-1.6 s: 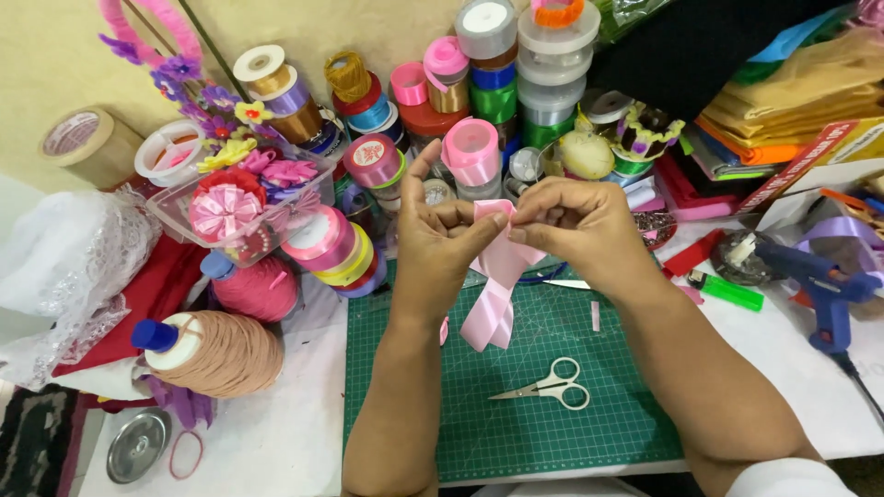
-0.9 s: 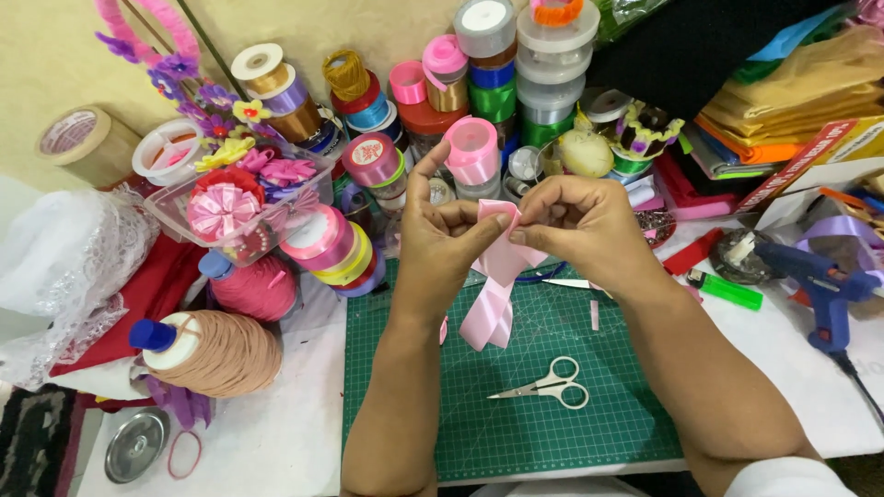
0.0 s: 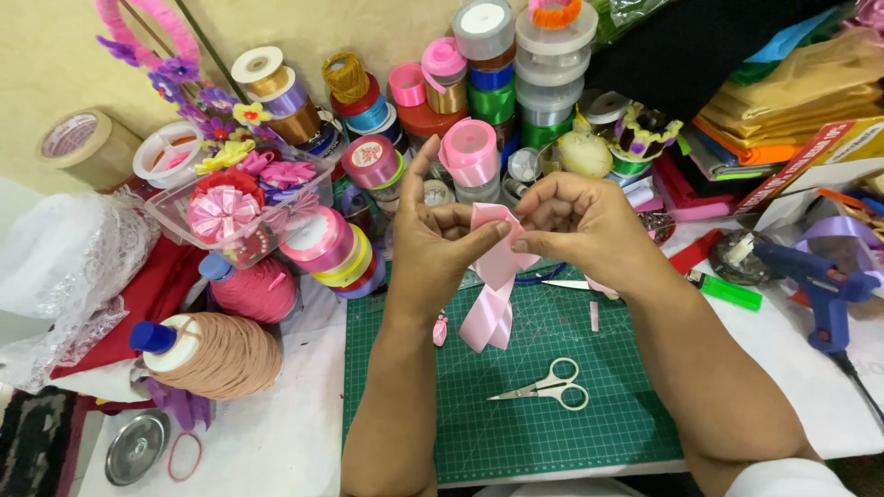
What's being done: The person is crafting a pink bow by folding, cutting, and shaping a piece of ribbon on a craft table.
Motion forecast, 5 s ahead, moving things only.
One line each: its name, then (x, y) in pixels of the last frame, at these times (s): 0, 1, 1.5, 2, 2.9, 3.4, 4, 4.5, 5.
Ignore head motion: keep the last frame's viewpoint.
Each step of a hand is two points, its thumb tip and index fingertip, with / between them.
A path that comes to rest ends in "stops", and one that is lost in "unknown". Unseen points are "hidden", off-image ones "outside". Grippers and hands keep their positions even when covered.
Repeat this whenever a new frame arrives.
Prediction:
pink satin ribbon piece: (500, 243) (499, 239) (514, 244) (500, 240) (509, 206) (515, 206) (501, 204) (496, 206) (515, 208)
left hand: (510, 229)/(436, 140) (509, 225)/(422, 136) (515, 231)/(421, 135) (501, 223)/(397, 134) (506, 200)/(408, 160) (515, 201)/(402, 166) (505, 203)/(383, 171) (504, 207)/(392, 165) (515, 216)/(400, 146)
right hand: (511, 248)/(515, 213) (513, 236)/(509, 236) (519, 220)/(510, 217) (509, 223)/(502, 224) (508, 230)/(504, 240) (515, 214)/(513, 237) (510, 220)/(515, 221) (501, 219)/(515, 219) (507, 220)/(545, 189)

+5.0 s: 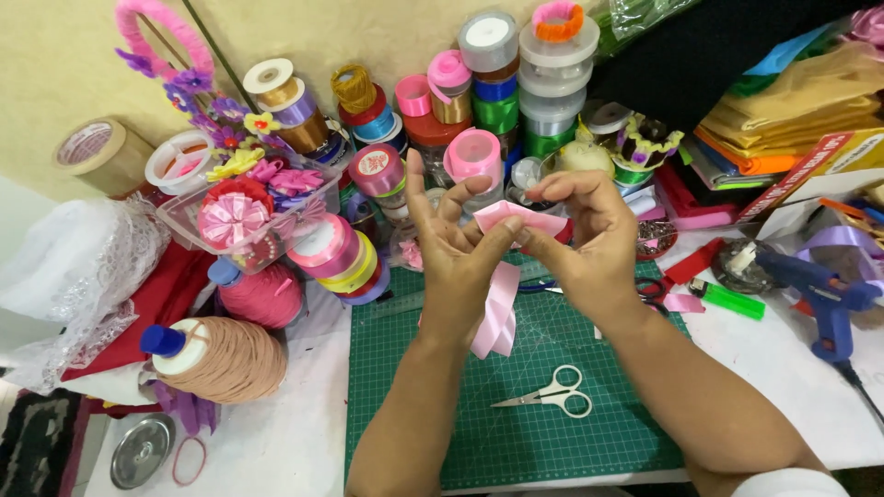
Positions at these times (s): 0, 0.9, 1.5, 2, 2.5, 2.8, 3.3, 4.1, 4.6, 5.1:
pink satin ribbon piece: (518, 218) (516, 214) (503, 215) (500, 215) (464, 204) (498, 212) (511, 211) (516, 220) (513, 221) (535, 204)
left hand: (519, 225)/(406, 158) (511, 213)/(391, 182) (493, 211)/(372, 191) (489, 210)/(369, 191) (454, 203)/(330, 198) (488, 209)/(357, 195) (504, 209)/(369, 185) (522, 221)/(391, 158) (524, 224)/(399, 154) (533, 223)/(511, 197)
right hand: (511, 230)/(548, 200) (509, 227)/(527, 205) (522, 223)/(548, 224) (518, 234)/(519, 237) (524, 235)/(533, 220) (512, 227)/(537, 188) (518, 226)/(525, 189) (517, 224)/(518, 215) (523, 222)/(515, 223) (534, 203)/(536, 209)

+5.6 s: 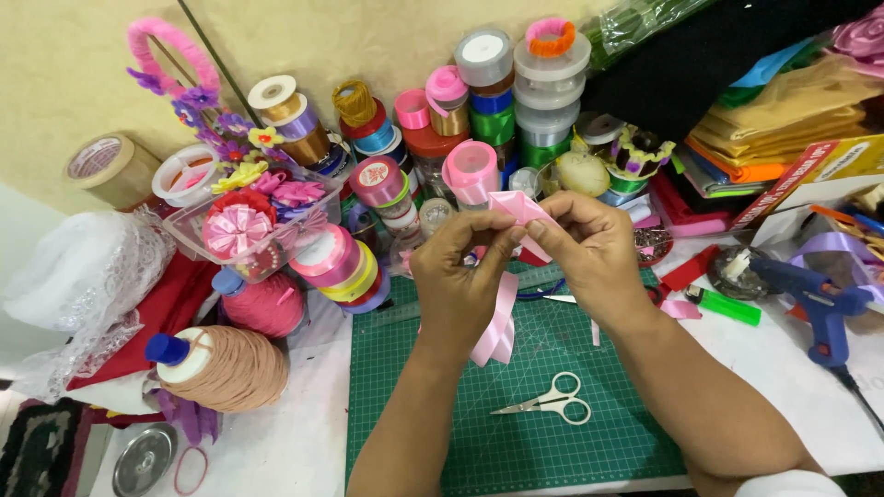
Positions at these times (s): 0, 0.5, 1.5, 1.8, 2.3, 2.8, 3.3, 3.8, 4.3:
pink satin ribbon piece: (524, 217) (522, 219) (497, 216) (496, 213) (521, 233) (525, 230) (533, 224) (538, 218) (534, 232)
left hand: (523, 227)/(514, 223) (520, 228)/(514, 227) (498, 224)/(427, 179) (509, 228)/(441, 172) (524, 242)/(477, 183) (517, 246)/(498, 188) (533, 241)/(490, 179) (544, 243)/(524, 222) (539, 246)/(534, 246)
right hand: (523, 216)/(525, 225) (522, 220)/(525, 228) (507, 242)/(504, 242) (516, 238)/(508, 227) (543, 233)/(520, 225) (511, 238)/(513, 229) (525, 214)/(521, 220) (533, 213)/(534, 219) (529, 227)/(527, 237)

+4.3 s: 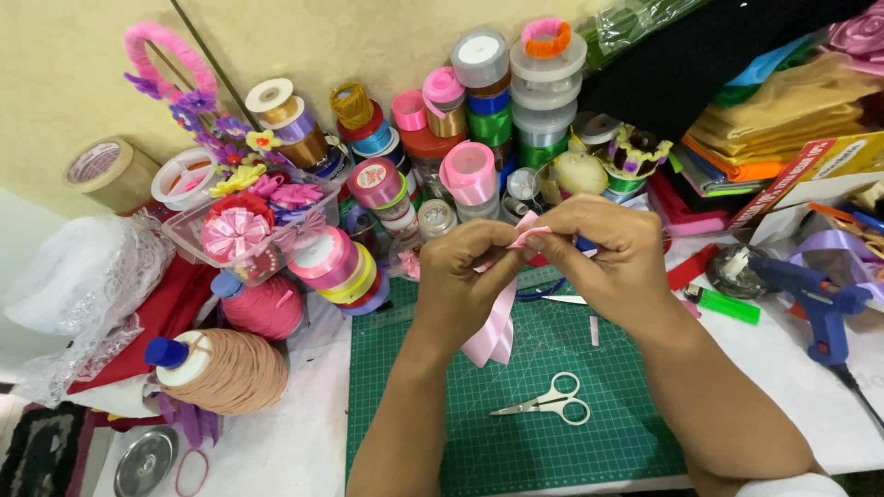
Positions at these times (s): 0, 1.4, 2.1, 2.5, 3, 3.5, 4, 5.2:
left hand: (534, 246)/(530, 247) (539, 253)/(538, 258) (547, 258)/(537, 253) (540, 250)/(534, 253) (546, 253)/(533, 257) (555, 254)/(536, 260) (553, 256)/(537, 259) (547, 260)/(534, 259)
right hand: (524, 227)/(522, 237) (560, 232)/(537, 233) (539, 231)/(539, 232) (538, 231)/(540, 230) (536, 241)/(542, 237) (541, 237)/(549, 234) (539, 241)/(551, 237) (535, 247)/(556, 236)

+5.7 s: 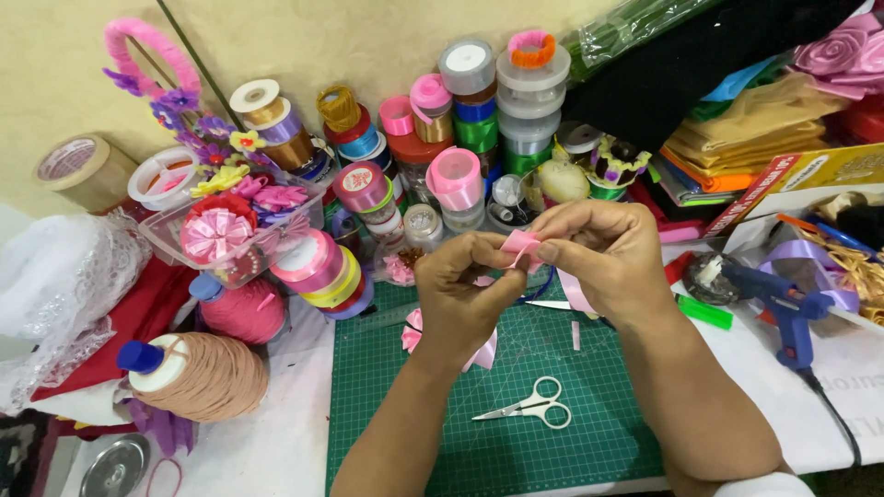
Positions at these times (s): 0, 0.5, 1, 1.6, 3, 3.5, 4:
left hand: (527, 269)/(516, 263) (525, 265)/(516, 261) (528, 263)/(517, 262) (528, 247)/(479, 190) (512, 245)/(458, 181) (519, 252)/(471, 179) (518, 248)/(453, 175)
right hand: (519, 255)/(533, 242) (514, 253)/(529, 233) (515, 245)/(528, 222) (516, 236)/(533, 216) (509, 241)/(501, 228) (512, 243)/(511, 236) (520, 235)/(513, 240)

